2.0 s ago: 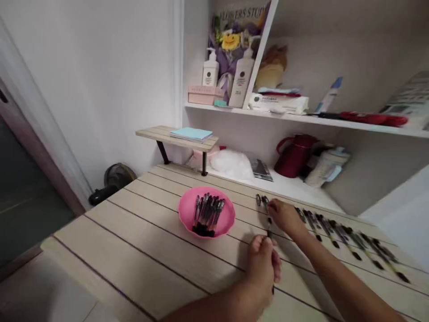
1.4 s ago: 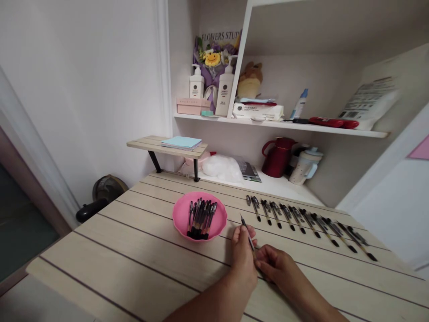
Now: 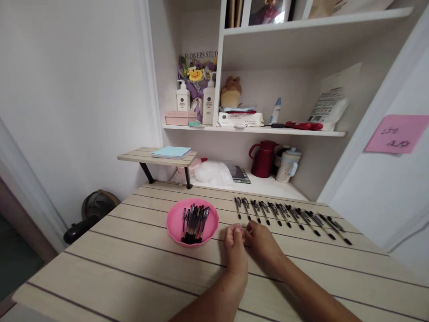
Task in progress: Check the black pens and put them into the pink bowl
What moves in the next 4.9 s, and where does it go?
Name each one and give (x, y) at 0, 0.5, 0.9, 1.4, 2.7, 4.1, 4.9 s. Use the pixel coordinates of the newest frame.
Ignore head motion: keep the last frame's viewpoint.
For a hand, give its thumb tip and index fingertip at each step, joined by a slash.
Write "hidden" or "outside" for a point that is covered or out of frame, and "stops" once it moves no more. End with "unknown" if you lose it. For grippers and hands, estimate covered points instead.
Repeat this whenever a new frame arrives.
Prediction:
black gel pen: hidden hidden hidden (198, 208) (289, 288) (293, 286) (293, 286)
clear pen cap with black clip: hidden hidden hidden (204, 200) (317, 241) (364, 249) (362, 253)
left hand: (238, 228)/(239, 227) (212, 212)/(212, 204) (190, 218)/(188, 220) (204, 212)/(203, 217) (299, 273)/(300, 274) (305, 277)/(304, 277) (305, 277)/(305, 280)
right hand: (247, 231)/(246, 234) (254, 272)/(251, 274) (252, 273)/(251, 278) (252, 271)/(253, 279) (317, 232)/(304, 230) (363, 253)/(364, 251) (364, 259)/(360, 254)

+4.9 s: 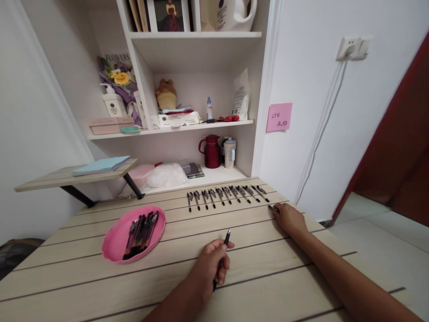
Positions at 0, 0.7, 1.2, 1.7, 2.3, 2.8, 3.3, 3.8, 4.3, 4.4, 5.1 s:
black gel pen: (222, 258) (230, 265) (230, 261) (229, 271) (230, 272) (231, 275) (233, 273) (233, 274) (233, 274) (233, 274) (232, 270)
small silver pen tip cone: (229, 231) (237, 234) hidden hidden hidden hidden (266, 221) (283, 219) (281, 216) (282, 217) hidden
left hand: (227, 246)/(232, 248) (235, 249)/(237, 255) (238, 253)/(235, 257) (236, 251)/(236, 257) (236, 251)/(235, 258) (236, 252)/(236, 260) (237, 256)/(240, 263) (237, 256)/(241, 263) (238, 257)/(241, 264) (237, 257)/(240, 263) (236, 252)/(239, 260)
right hand: (275, 212)/(274, 210) (240, 235)/(237, 245) (236, 236)/(236, 248) (235, 235)/(233, 242) (237, 236)/(235, 243) (237, 236)/(235, 243) (266, 220)/(267, 221) (285, 222)/(284, 222) (282, 219)/(284, 219) (284, 220)/(285, 219) (242, 240)/(241, 256)

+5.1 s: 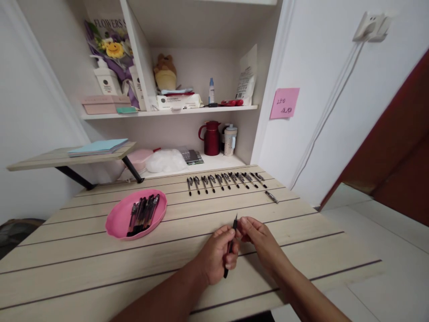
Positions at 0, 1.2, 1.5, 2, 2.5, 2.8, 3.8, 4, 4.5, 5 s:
black gel pen: (231, 245) (282, 202) (282, 202) (282, 201) (273, 201) (274, 202) (281, 201) stops
left hand: (235, 230)/(238, 237) (226, 224)/(234, 224) stops
right hand: (242, 219)/(240, 233) (290, 207)/(290, 210) (288, 206)/(289, 209) (287, 206)/(290, 210) (279, 207)/(279, 210) (279, 208)/(280, 211) (287, 207)/(287, 210) stops

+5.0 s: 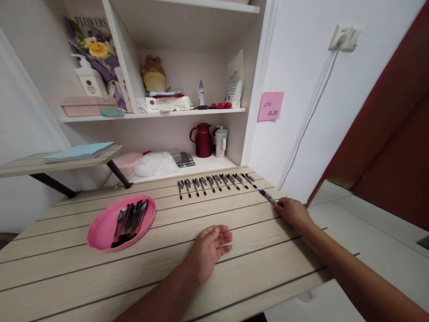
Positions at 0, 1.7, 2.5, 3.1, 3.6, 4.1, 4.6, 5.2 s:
black gel pen: hidden (161, 212) (215, 232) (219, 237) stops
clear pen cap with black clip: hidden (161, 194) (214, 212) (229, 201) (249, 192) (252, 193) (255, 196) (255, 196)
left hand: (219, 229)/(225, 229) (166, 212)/(165, 211) (220, 220)/(218, 224) (221, 220)/(226, 221) stops
right hand: (277, 206)/(278, 209) (203, 207)/(203, 215) (214, 198)/(213, 207) (231, 190)/(230, 196) (250, 196)/(246, 194) (254, 195)/(252, 193) (262, 190)/(263, 192) (257, 196)/(263, 197)

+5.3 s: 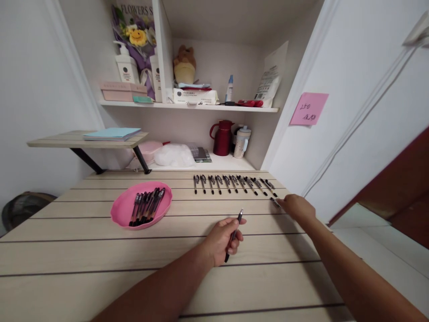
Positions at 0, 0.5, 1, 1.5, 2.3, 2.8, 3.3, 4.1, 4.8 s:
small silver pen tip cone: (242, 211) (241, 212) (241, 212) (242, 212) (239, 211) (237, 211) (244, 205) (255, 196) (283, 209)
right hand: (280, 200)/(286, 206) (296, 220)/(308, 228) (300, 222)/(309, 230) (297, 215)/(306, 224) (236, 204)/(236, 215) (239, 206)/(233, 211) (236, 208)/(234, 215) (258, 199)/(258, 199) (285, 213)/(286, 215)

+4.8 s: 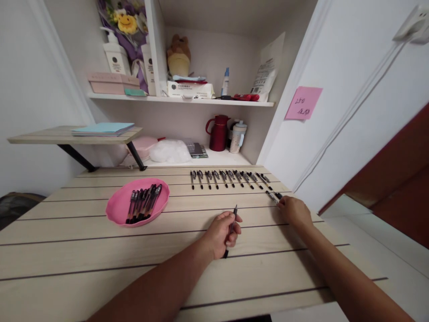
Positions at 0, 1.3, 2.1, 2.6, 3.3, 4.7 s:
black gel pen: (231, 231) (231, 216) (278, 208) stops
left hand: (236, 215)/(239, 221) (228, 207)/(231, 208) (230, 209)/(235, 211) (231, 209)/(236, 211) (223, 202)/(224, 198) (222, 208)/(217, 212)
right hand: (280, 206)/(281, 208) (237, 237)/(240, 244) (282, 215)/(286, 222) (282, 212)/(286, 218) (232, 219)/(232, 221) (218, 196)/(215, 207)

